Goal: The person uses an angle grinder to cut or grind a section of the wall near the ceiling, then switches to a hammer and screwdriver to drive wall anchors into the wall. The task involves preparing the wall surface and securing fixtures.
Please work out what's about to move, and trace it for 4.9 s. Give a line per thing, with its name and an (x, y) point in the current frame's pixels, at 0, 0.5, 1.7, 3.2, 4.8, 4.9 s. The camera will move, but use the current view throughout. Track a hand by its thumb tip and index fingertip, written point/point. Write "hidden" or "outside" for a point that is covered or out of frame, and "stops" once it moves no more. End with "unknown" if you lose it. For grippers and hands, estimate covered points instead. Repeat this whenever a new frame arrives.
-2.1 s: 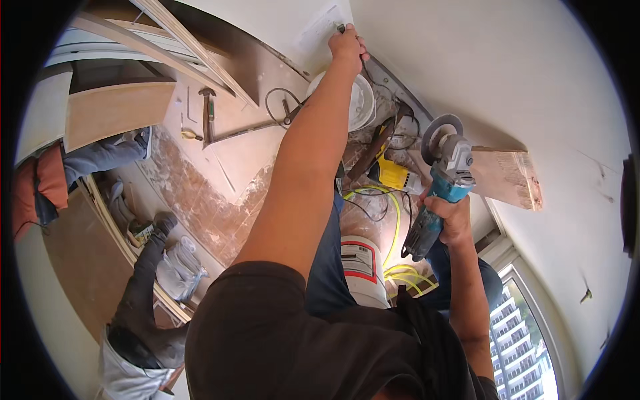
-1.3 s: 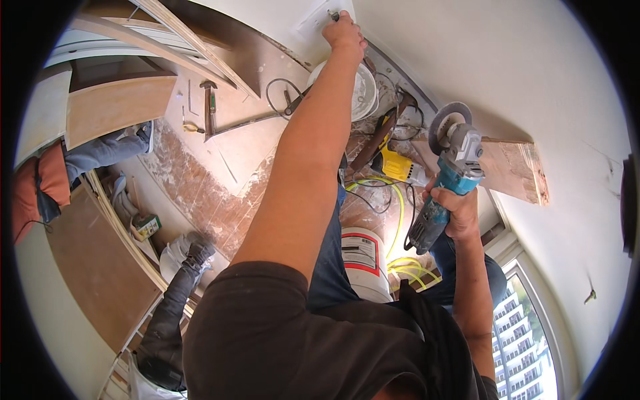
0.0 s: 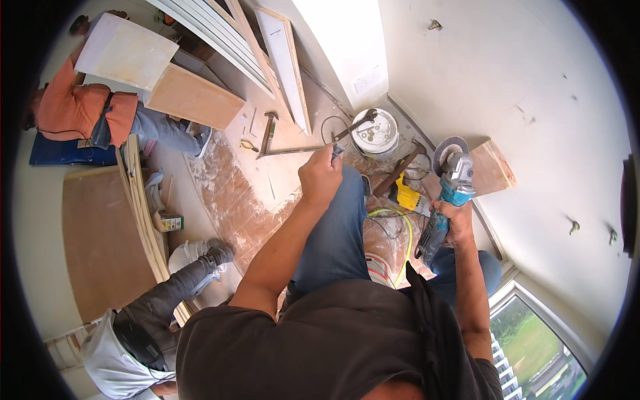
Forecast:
teal angle grinder: (452, 198) (475, 226) (469, 211) (426, 178) (116, 160) (119, 161)
black power plug with cord: (336, 152) hidden (257, 3) hidden hidden hidden
left hand: (340, 155)/(334, 145) (347, 151)/(343, 150) (276, 1)/(282, 15) (409, 174)/(414, 182) (103, 173)/(144, 148) (104, 173)/(147, 148)
right hand: (437, 206)/(439, 196) (470, 226)/(466, 218) (461, 212)/(459, 207) (415, 173)/(405, 163) unknown

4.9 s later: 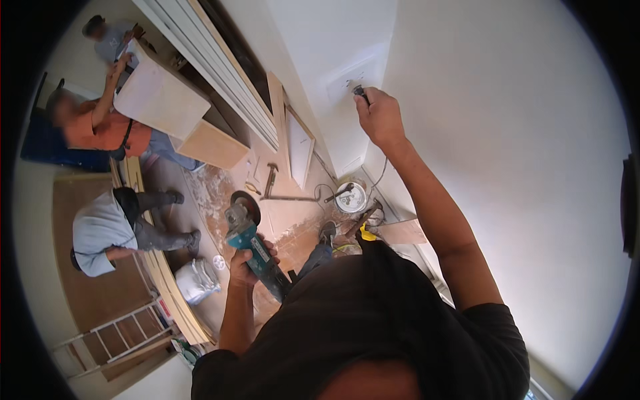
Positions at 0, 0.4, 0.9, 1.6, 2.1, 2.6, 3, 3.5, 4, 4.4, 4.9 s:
black power plug with cord: (360, 92) (358, 92) (356, 88) (346, 81) (354, 79) (338, 78) (353, 128) (348, 95) (348, 84) stops
left hand: (247, 251)/(261, 235) (252, 255)/(262, 238) (263, 246)/(266, 237) (266, 249)/(268, 240) (267, 252)/(270, 242) (268, 250)/(273, 240) (262, 249)/(266, 241) (258, 249)/(259, 241) (262, 248)/(265, 242) stops
right hand: (356, 95)/(365, 99) (354, 95)/(363, 100) (353, 93)/(363, 96) (342, 89)/(352, 91) (353, 85)/(362, 86) (334, 85)/(347, 90) (346, 131)/(356, 123) (346, 98)/(344, 108) (345, 87)/(353, 93) (343, 91)/(352, 96) (341, 90)/(351, 92)

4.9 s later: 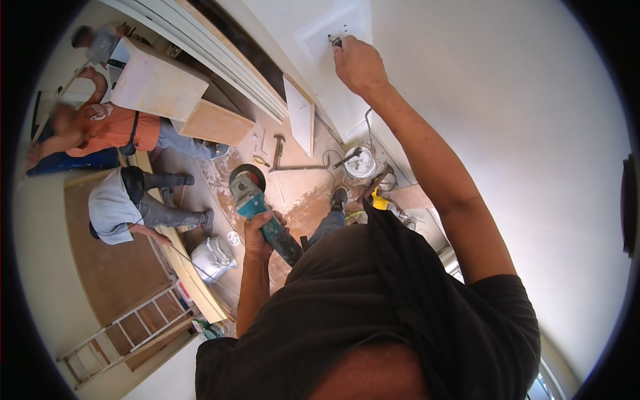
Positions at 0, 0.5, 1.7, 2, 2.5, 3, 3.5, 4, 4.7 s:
teal angle grinder: (255, 210) (258, 208) (262, 204) (296, 182) (327, 174) (364, 175) (466, 291) (446, 327) (437, 276)
left hand: (267, 213)/(272, 209) (269, 212)/(273, 207) (279, 210)/(277, 204) (318, 191)/(298, 186) (346, 229)/(328, 202) (346, 231)/(346, 192) (376, 265)/(412, 256) (402, 311)/(418, 307) (390, 271)/(410, 251)
right hand: (334, 50)/(346, 51) (332, 48)/(344, 50) (336, 55)/(352, 42) (302, 201)/(315, 188) (318, 189)/(332, 179) (346, 180)/(346, 179) (470, 303)/(469, 264) (468, 330)/(464, 309) (449, 268)/(444, 260)

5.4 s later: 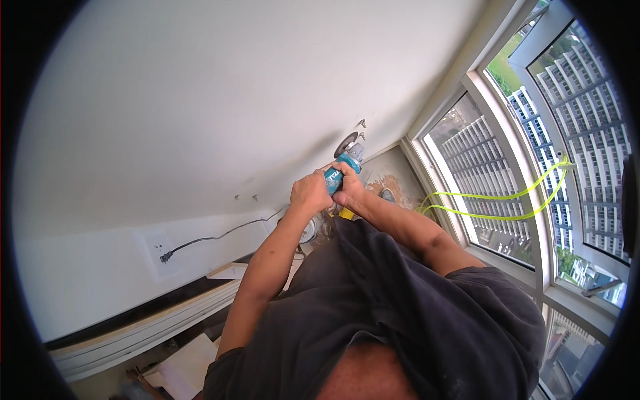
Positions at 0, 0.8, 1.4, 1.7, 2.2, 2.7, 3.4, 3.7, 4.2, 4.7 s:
teal angle grinder: (343, 167) (342, 156) stops
left hand: (326, 200)/(318, 182) (322, 183)/(317, 169) stops
right hand: (331, 164)/(328, 167) (330, 150)/(327, 154) stops

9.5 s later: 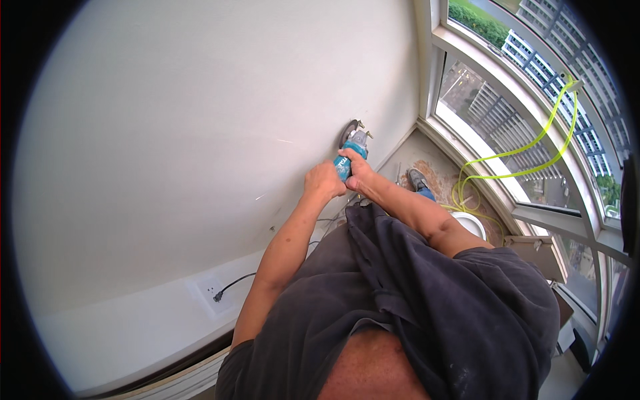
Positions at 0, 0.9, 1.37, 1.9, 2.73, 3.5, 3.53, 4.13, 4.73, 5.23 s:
teal angle grinder: (350, 154) (354, 147) (351, 150) (351, 149) (355, 158) (356, 157) (356, 157) (363, 162) (363, 157) (361, 154)
left hand: (338, 191)/(329, 174) (340, 182)/(332, 166) (338, 187)/(329, 170) (339, 186)/(330, 171) (344, 193)/(336, 181) (345, 190)/(337, 179) (345, 191)/(337, 179) (355, 194)/(345, 181) (351, 188)/(344, 173) (349, 185)/(341, 169)
right hand: (337, 150)/(337, 154) (341, 143)/(341, 146) (338, 147)/(337, 151) (339, 147)/(338, 150) (343, 157)/(343, 161) (344, 155)/(343, 159) (344, 156)/(343, 159) (353, 162)/(355, 164) (351, 155)/(355, 156) (349, 151)/(351, 153)

